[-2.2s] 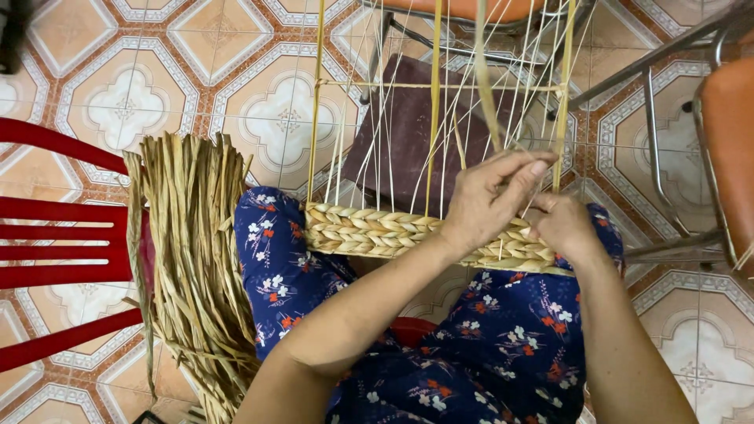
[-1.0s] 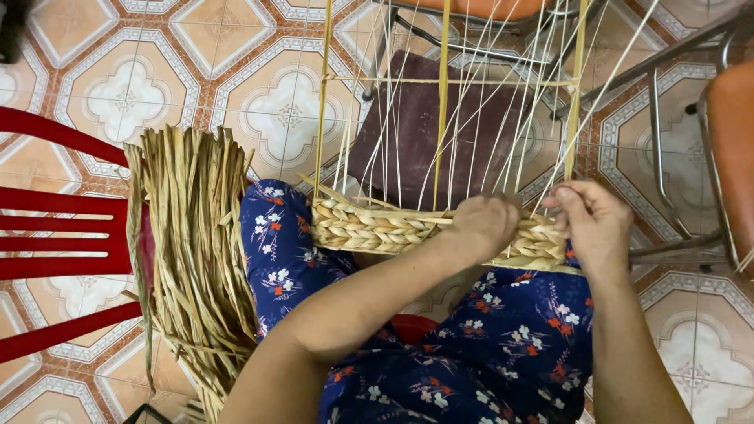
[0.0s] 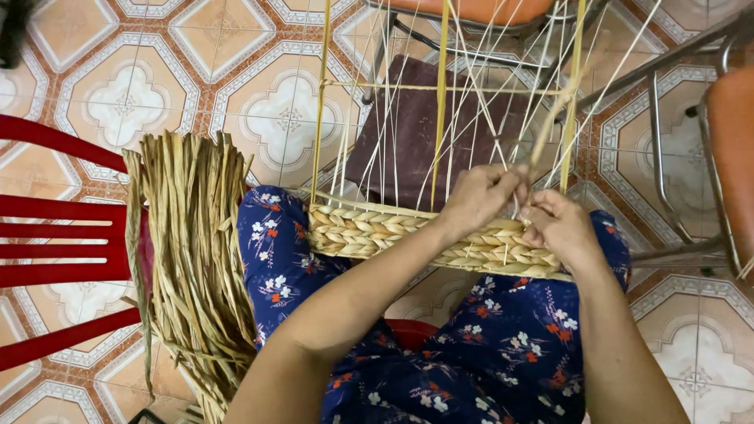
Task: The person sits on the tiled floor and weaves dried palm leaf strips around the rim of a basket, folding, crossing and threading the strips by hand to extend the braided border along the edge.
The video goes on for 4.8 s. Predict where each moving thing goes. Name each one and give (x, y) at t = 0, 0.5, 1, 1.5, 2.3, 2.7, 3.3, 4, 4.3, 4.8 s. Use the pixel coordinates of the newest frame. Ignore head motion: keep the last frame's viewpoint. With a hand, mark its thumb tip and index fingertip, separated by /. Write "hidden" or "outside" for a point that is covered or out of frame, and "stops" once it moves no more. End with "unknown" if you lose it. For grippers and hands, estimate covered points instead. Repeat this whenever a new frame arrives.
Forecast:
basket frame with woven border: (418, 232) (412, 226) (413, 225) (410, 226) (403, 225) (408, 224) (427, 231) (405, 224) (401, 224) (437, 238)
long dried palm strip: (377, 207) (377, 207) (377, 207) (454, 107) (373, 195) (374, 212) (365, 205) (365, 205) (365, 205) (419, 221)
short dried palm strip: (545, 132) (426, 170) (422, 188) (416, 179) hidden hidden (480, 184) (487, 129) (453, 149) hidden
left hand: (526, 177)/(521, 197) (480, 216)/(474, 205) (494, 237)/(504, 208) (517, 190)/(501, 189) (479, 208)/(467, 196) (492, 230)/(473, 207) (485, 172)/(461, 161) (505, 190)/(503, 206) (458, 209)/(465, 189) (392, 220)/(406, 213)
right hand: (528, 209)/(523, 210) (521, 210)/(521, 205) (535, 201)/(541, 186) (512, 208)/(506, 207) (511, 209)/(506, 204) (511, 204)/(512, 200) (491, 209)/(490, 206) (500, 205)/(499, 206) (493, 215)/(485, 209) (497, 203)/(498, 200)

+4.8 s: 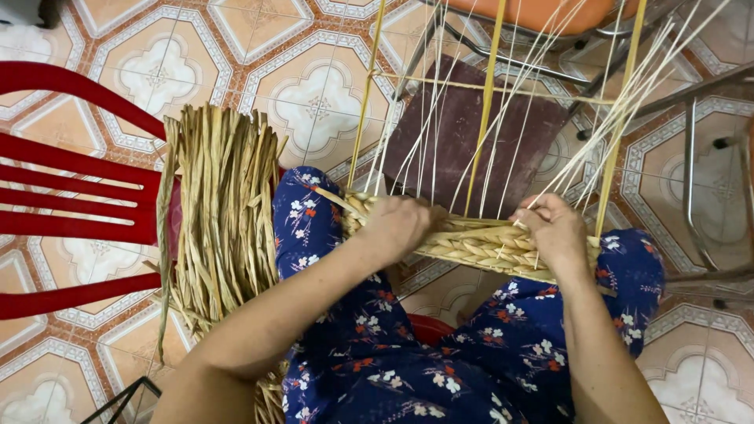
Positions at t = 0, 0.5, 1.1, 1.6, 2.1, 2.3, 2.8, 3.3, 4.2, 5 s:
basket frame with woven border: (459, 241) (464, 235) (459, 232) (455, 227) (462, 229) (463, 226) (482, 237) (483, 235) (460, 237) (433, 229)
long dried palm strip: (442, 224) (423, 221) (421, 222) (425, 241) (415, 240) (416, 235) (370, 251) stops
long curved dried palm strip: hidden hidden hidden hidden hidden hidden hidden (206, 238) (189, 260) (359, 236)
left hand: (418, 219)/(432, 214) (365, 235)/(354, 221) (378, 228)/(375, 210) (381, 260)/(376, 247) (345, 263)/(341, 259) (337, 259)/(333, 253) (221, 179)/(222, 175) (232, 175)/(212, 175) (113, 13)/outside (519, 221)/(520, 217)
right hand: (523, 213)/(523, 211) (602, 216)/(617, 190) (600, 211)/(606, 191) (518, 197)/(520, 194) (533, 201)/(534, 203) (548, 194)/(549, 194) (593, 205)/(591, 195) (590, 210)/(586, 204) (566, 211)/(559, 201) (535, 226)/(538, 223)

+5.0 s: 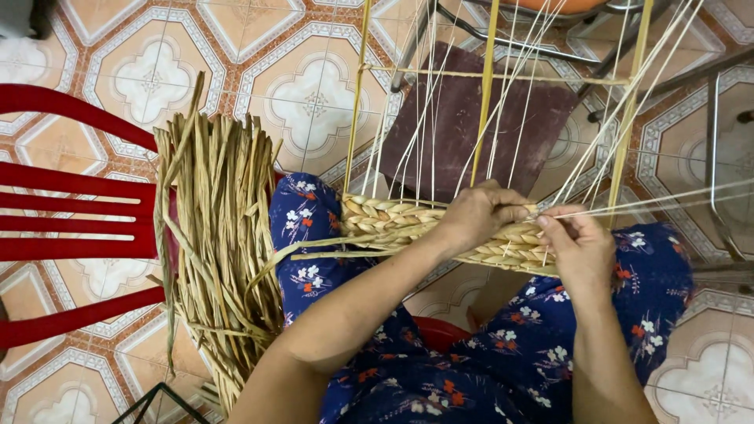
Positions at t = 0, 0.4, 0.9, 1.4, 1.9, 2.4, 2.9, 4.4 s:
basket frame with woven border: (436, 226) (434, 227) (435, 228) (464, 239) (465, 240) (469, 243) (428, 226) (466, 238)
long dried palm strip: (377, 252) (377, 252) (377, 252) (445, 185) (516, 115) (381, 168) (360, 201) (360, 201)
long curved dried palm strip: (359, 239) (357, 241) (355, 232) (347, 230) (352, 238) (352, 238) (351, 239) (339, 95)
left hand: (524, 215)/(526, 210) (521, 217)/(521, 212) (520, 228)/(506, 222) (482, 213)/(477, 207) (507, 201)/(508, 205) (470, 207)/(463, 202) (461, 240)/(474, 221) (476, 109)/(502, 106)
right hand: (542, 219)/(545, 215) (540, 228)/(542, 222) (531, 205)/(533, 209) (531, 209)/(529, 201) (521, 207)/(517, 203) (508, 211)/(502, 205) (510, 208)/(505, 202) (493, 209)/(486, 206)

